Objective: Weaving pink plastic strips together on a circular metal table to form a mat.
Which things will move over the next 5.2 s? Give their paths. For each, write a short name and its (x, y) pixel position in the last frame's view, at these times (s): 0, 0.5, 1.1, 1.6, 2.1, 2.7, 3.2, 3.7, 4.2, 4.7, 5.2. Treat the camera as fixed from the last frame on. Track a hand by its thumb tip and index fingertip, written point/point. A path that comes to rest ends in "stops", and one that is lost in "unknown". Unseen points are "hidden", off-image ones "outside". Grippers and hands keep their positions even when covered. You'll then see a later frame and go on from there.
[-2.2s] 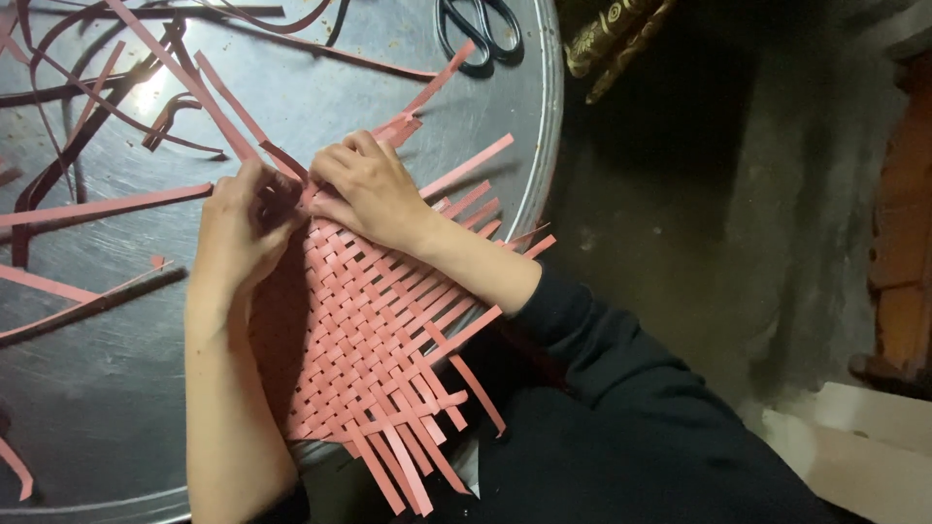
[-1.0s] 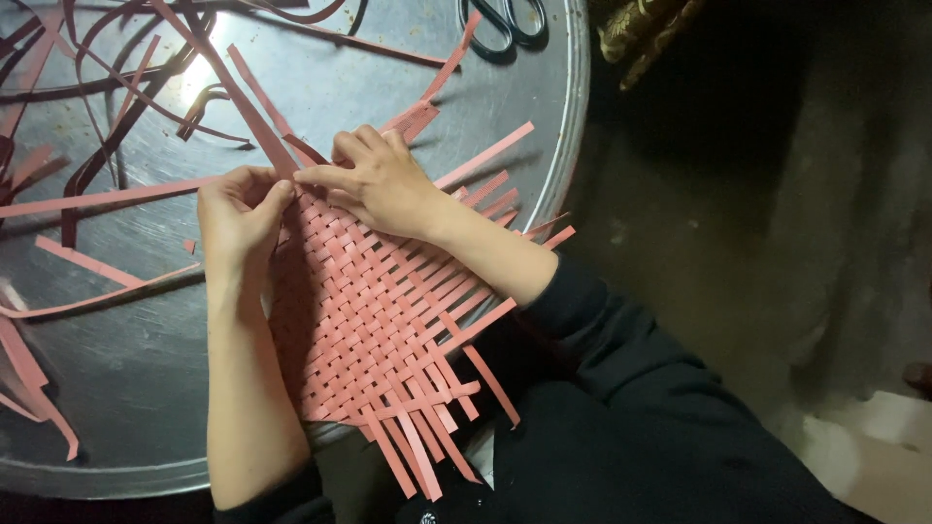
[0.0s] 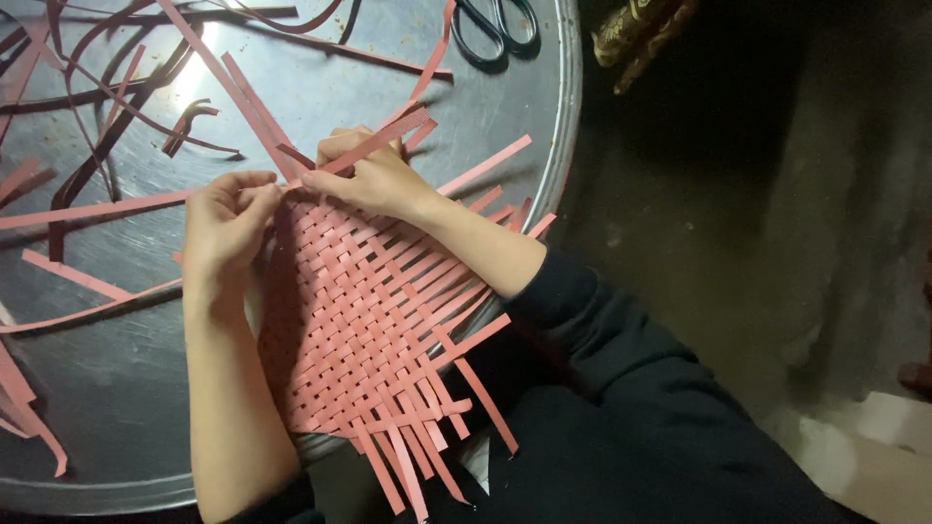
left hand: (283, 195)/(272, 180) (290, 197)/(292, 185) (302, 185)/(302, 170) (294, 203)/(291, 178) (294, 204)/(293, 184) (293, 201)/(289, 177) (296, 198)/(283, 177) (291, 193)/(284, 177) (279, 203)/(285, 182) (285, 201)/(283, 174) (289, 205)/(279, 184)
right hand: (302, 179)/(326, 183) (300, 196)/(324, 186) (320, 176)/(310, 170) (316, 190)/(297, 177) (312, 201)/(296, 195) (314, 206)/(295, 201) (314, 167)/(316, 168) (309, 188)/(312, 181) (287, 194)/(295, 186) (298, 190)/(290, 176) (302, 192)/(300, 184)

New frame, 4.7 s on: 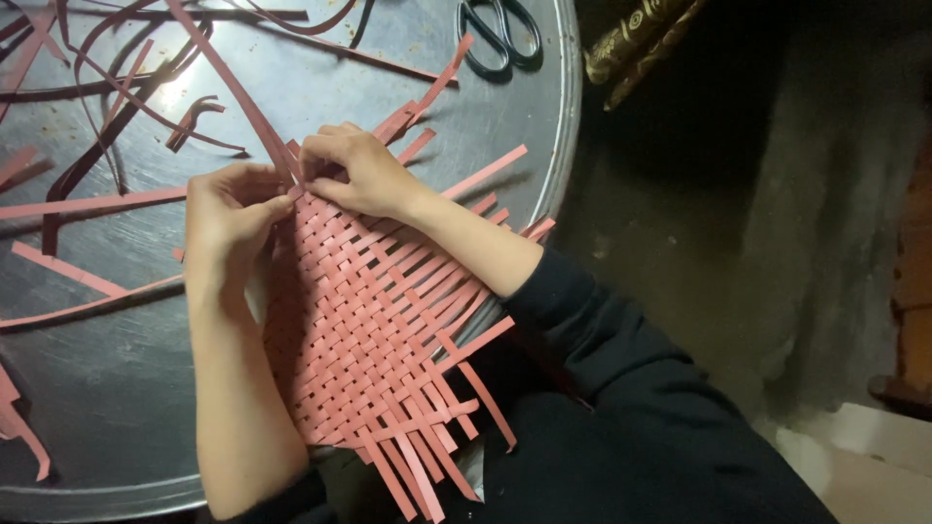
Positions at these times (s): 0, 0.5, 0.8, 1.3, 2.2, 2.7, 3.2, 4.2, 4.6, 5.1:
left hand: (291, 197)/(290, 169) (292, 201)/(283, 180) (287, 199)/(295, 183) (285, 204)/(291, 180) (299, 188)/(290, 166) (295, 189)/(294, 172) (308, 196)/(295, 178) (309, 179)/(293, 168) stops
right hand: (305, 186)/(298, 172) (309, 188)/(306, 180) (307, 190)/(306, 182) (278, 164)/(299, 182) (295, 171)/(299, 172) (298, 176)/(309, 178) (307, 181)/(303, 149) (330, 185)/(312, 185) (323, 176)/(311, 169) (317, 180)/(310, 165)

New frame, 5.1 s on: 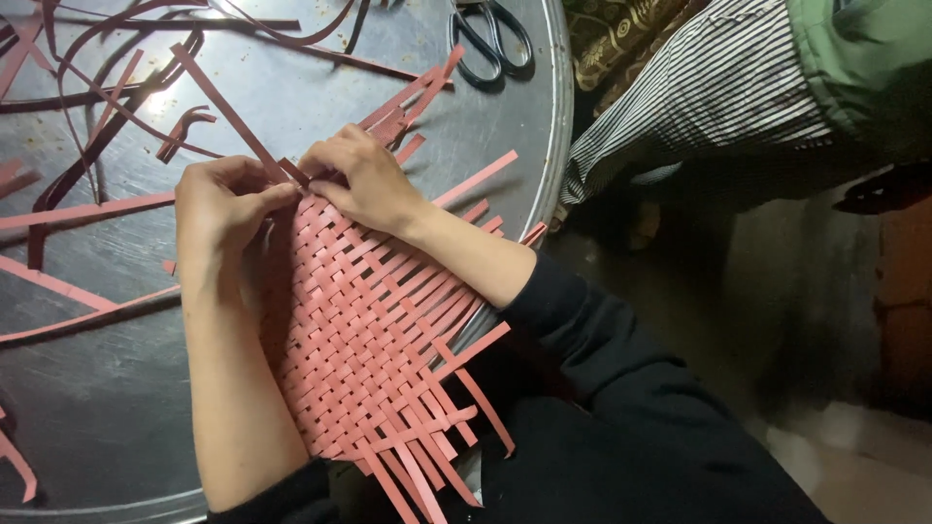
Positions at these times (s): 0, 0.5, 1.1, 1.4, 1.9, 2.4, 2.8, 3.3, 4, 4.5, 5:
left hand: (301, 190)/(283, 178) (292, 178)/(272, 179) (288, 177)/(264, 178) (290, 166)/(264, 180) (286, 175)/(268, 176) (288, 191)/(275, 176) (291, 185)/(281, 166) (281, 185)/(270, 171) (275, 183)/(276, 175) (284, 185)/(283, 161) (282, 174)/(285, 164)
right hand: (312, 189)/(305, 174) (321, 167)/(310, 167) (335, 197)/(317, 200) (334, 212)/(312, 206) (329, 237)/(318, 197) (302, 181)/(299, 164) (293, 169)/(278, 165) (293, 158)/(260, 139) (251, 153)/(266, 157) (287, 161)/(271, 157) (283, 160)/(266, 157)

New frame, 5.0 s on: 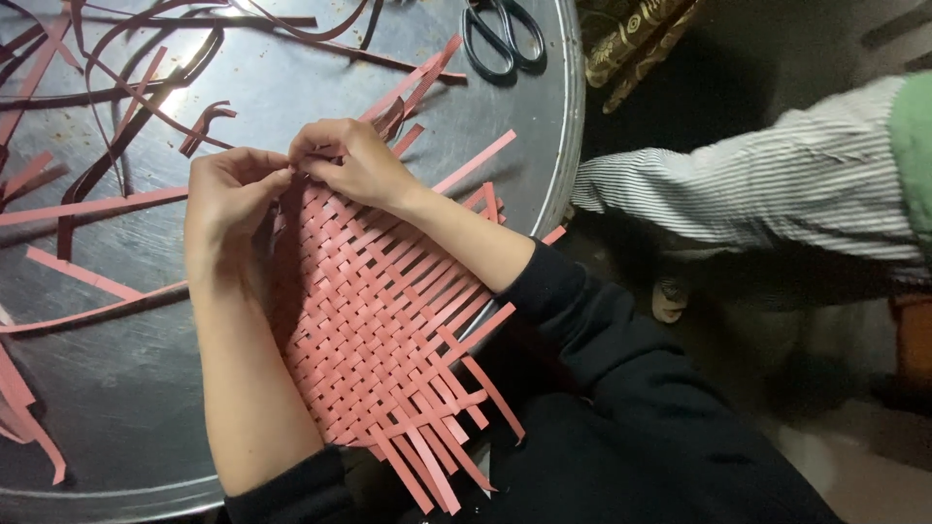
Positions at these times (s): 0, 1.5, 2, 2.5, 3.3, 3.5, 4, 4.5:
bunch of curved pink strips: hidden hidden hidden (381, 45) (359, 59) stops

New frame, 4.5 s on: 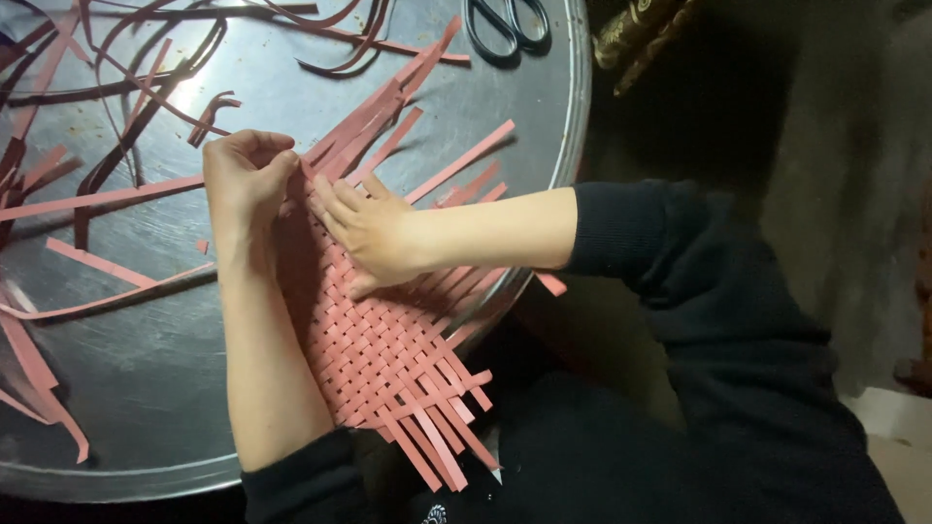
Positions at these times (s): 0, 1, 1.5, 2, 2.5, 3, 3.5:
pink woven mat: (367, 294) (424, 209) (421, 216) (419, 215) (421, 217) (430, 211) (433, 210)
left hand: (291, 163)/(296, 148) (278, 257)/(259, 246) (270, 256)/(255, 250) (267, 257)/(266, 251) (267, 264)/(257, 250) (270, 264)/(268, 256) (285, 257)/(273, 246)
right hand: (353, 294)/(314, 200) (337, 238)/(333, 242) (296, 259)/(285, 245) (277, 203)/(248, 216) (322, 229)/(289, 253) (319, 261)/(305, 256) (318, 264)/(301, 261)

